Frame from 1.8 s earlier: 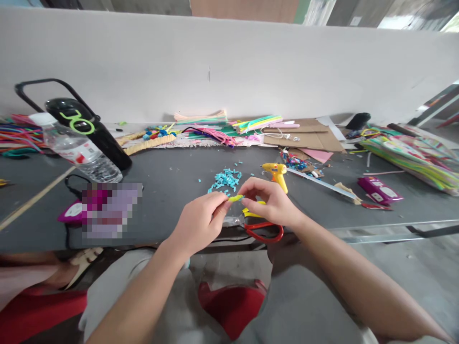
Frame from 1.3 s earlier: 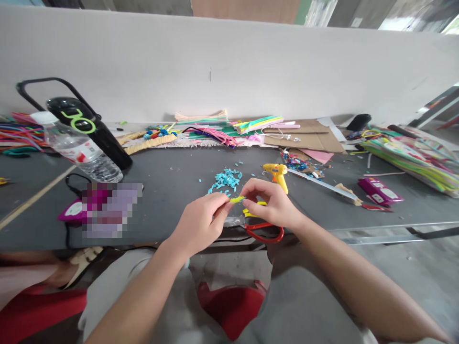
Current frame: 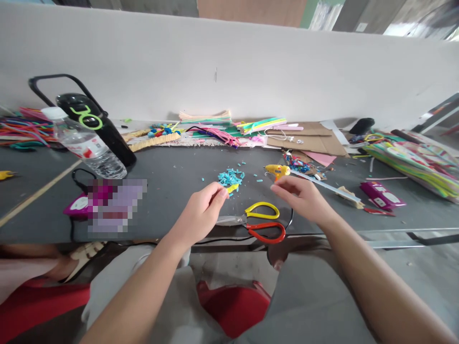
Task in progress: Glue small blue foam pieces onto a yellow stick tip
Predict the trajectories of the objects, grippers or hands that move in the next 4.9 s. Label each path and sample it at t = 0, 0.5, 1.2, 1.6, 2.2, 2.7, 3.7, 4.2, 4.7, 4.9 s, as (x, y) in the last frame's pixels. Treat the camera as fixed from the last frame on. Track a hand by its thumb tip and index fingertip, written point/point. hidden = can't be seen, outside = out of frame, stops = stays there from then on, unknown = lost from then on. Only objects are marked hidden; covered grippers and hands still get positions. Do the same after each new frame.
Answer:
yellow stick with blue tip: (232, 188) (243, 200) (243, 203) (241, 202) (229, 190) (231, 185) (231, 189) stops
yellow hot glue gun: (280, 172) (280, 172) (280, 172) (280, 172) (280, 172) (279, 183) (273, 199) stops
left hand: (228, 191)/(226, 203) (238, 201)/(229, 215) (238, 203)/(230, 218) (236, 201)/(228, 215) (225, 193)/(222, 205) (226, 189)/(220, 202) (228, 192)/(223, 203) stops
right hand: (272, 192)/(277, 196) (254, 199)/(253, 199) (254, 201)/(253, 204) (258, 197)/(255, 200) (283, 191)/(296, 194) (268, 190)/(266, 192) (262, 208)/(267, 213) stops

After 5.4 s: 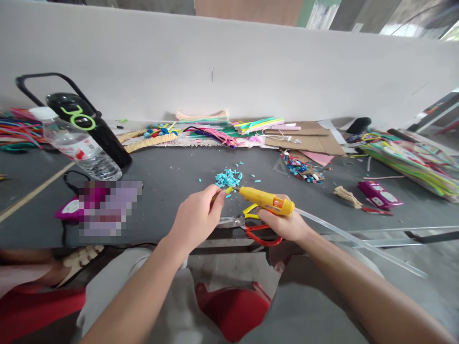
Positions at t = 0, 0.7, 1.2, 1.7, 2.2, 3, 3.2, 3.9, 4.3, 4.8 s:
yellow stick with blue tip: (228, 191) (229, 190) (222, 185) (212, 182) (215, 184) (210, 188) (210, 188) (210, 187) (206, 183) (216, 181)
yellow hot glue gun: (271, 202) (272, 200) (282, 180) stops
left hand: (225, 194)/(220, 206) (225, 193)/(219, 206) (219, 189)/(213, 202) (208, 186)/(206, 196) (212, 188)/(207, 200) (206, 193)/(203, 202) (207, 193)/(204, 202) (208, 191)/(205, 200) (215, 190)/(211, 195) (227, 188)/(222, 194)
right hand: (261, 212)/(269, 215) (262, 211)/(266, 214) (269, 186)/(272, 187) (277, 195)/(292, 197) (260, 216)/(268, 221) (225, 196)/(223, 196) (226, 194)/(225, 197) (233, 188)/(228, 189) (239, 185)/(232, 181) (234, 195)/(233, 193)

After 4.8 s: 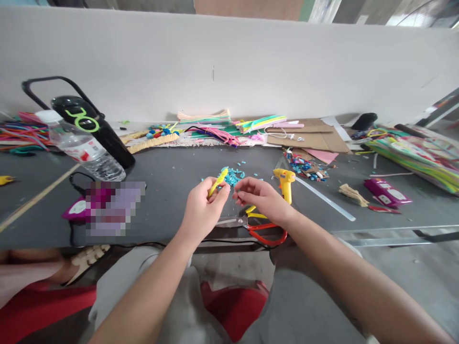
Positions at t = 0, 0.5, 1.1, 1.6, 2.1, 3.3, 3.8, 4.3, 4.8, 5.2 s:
yellow stick with blue tip: (219, 181) (225, 185) (227, 185) (230, 185) (229, 180) (236, 190) (238, 191) (236, 191) stops
left hand: (229, 187)/(225, 193) (233, 190)/(225, 202) (234, 189)/(228, 201) (237, 189)/(236, 202) (229, 184)/(229, 197) (239, 192)/(237, 204) (239, 192)/(238, 205) (238, 192)/(235, 204) (235, 197)/(232, 203) (235, 197)/(233, 204)
right hand: (236, 195)/(236, 192) (235, 195)/(237, 194) (235, 196)/(239, 197) (240, 193)/(242, 200) (247, 181)/(250, 189) (248, 180)/(249, 187) (247, 182)/(249, 188) (247, 186)/(249, 189) (245, 192)/(247, 189) (246, 191)/(246, 192)

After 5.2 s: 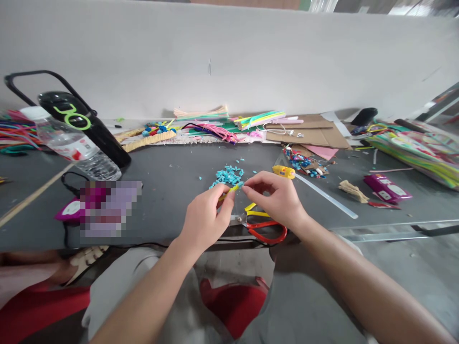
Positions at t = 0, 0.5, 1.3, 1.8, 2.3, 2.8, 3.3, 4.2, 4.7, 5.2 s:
yellow stick with blue tip: (232, 190) (235, 191) (238, 199) (239, 203) (236, 191) (231, 188) (234, 191) (237, 194) (237, 195) (227, 194)
small blue foam piece: (240, 185) (241, 185) (243, 195) (241, 191) (239, 187) (236, 185) (239, 188) (241, 191) (240, 192) (235, 186)
left hand: (233, 196)/(232, 202) (235, 193)/(234, 206) (233, 196)/(224, 214) (233, 200)/(222, 217) (232, 194)/(219, 212) (230, 190)/(237, 205) (231, 190)/(226, 214) (235, 193)/(229, 213) (234, 193)/(229, 214) (226, 189)/(232, 205)
right hand: (245, 189)/(245, 190) (250, 182)/(250, 185) (244, 211)/(242, 192) (244, 207)/(244, 201) (244, 207)/(245, 187) (245, 201)/(244, 185) (248, 196)/(244, 186) (245, 195)/(243, 191) (245, 194)/(243, 190) (247, 192)/(245, 191)

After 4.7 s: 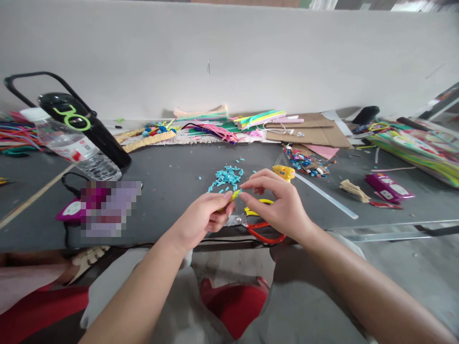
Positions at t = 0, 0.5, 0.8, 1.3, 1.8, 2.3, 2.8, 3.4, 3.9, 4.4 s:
yellow stick with blue tip: (235, 195) (226, 195) (228, 198) (230, 199) (230, 198) (231, 198) (230, 197) (223, 193) (214, 182) (216, 182)
small blue foam piece: (239, 192) (233, 186) (236, 189) (238, 191) (237, 190) (238, 191) (237, 191) (230, 185) hidden hidden
left hand: (233, 193)/(228, 214) (225, 189)/(230, 206) (228, 191)/(229, 208) (232, 191)/(231, 209) (230, 191)/(229, 209) (232, 192)/(230, 210) (232, 191)/(229, 208) (226, 186)/(226, 202) (213, 183)/(211, 193) (215, 184)/(216, 196)
right hand: (243, 195)/(241, 190) (246, 193)/(243, 192) (246, 194)/(245, 191) (245, 197)/(243, 193) (247, 195)/(246, 192) (246, 196)/(245, 195) (244, 197)/(243, 195) (246, 195)/(245, 194) (274, 217)/(303, 223) (275, 181)/(281, 185)

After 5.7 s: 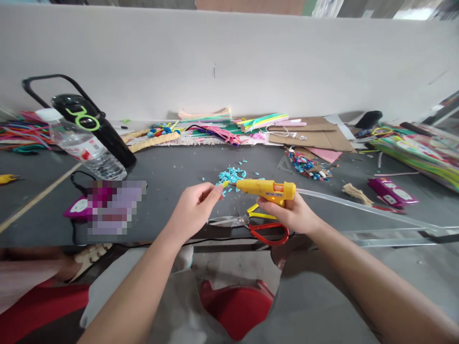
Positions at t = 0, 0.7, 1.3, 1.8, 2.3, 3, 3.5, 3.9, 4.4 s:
yellow stick with blue tip: (224, 185) (224, 185) (225, 186) (225, 186) (226, 186) (213, 179) (215, 178) stops
yellow hot glue gun: (271, 190) (271, 190) (272, 190) (272, 190) (273, 190) (289, 168) (287, 173) stops
left hand: (224, 187)/(220, 203) (224, 187)/(219, 204) (225, 187)/(218, 203) (225, 189)/(220, 204) (226, 191)/(221, 204) (214, 184)/(210, 198) (215, 184)/(211, 198) (219, 185)/(214, 198) (218, 187)/(211, 202)
right hand: (259, 202)/(254, 199) (260, 204)/(256, 202) (260, 204)/(256, 203) (260, 202)/(256, 201) (261, 201)/(256, 200) (278, 176)/(285, 180) (283, 190)/(308, 196) (250, 197)/(250, 197) (240, 191)/(239, 190)

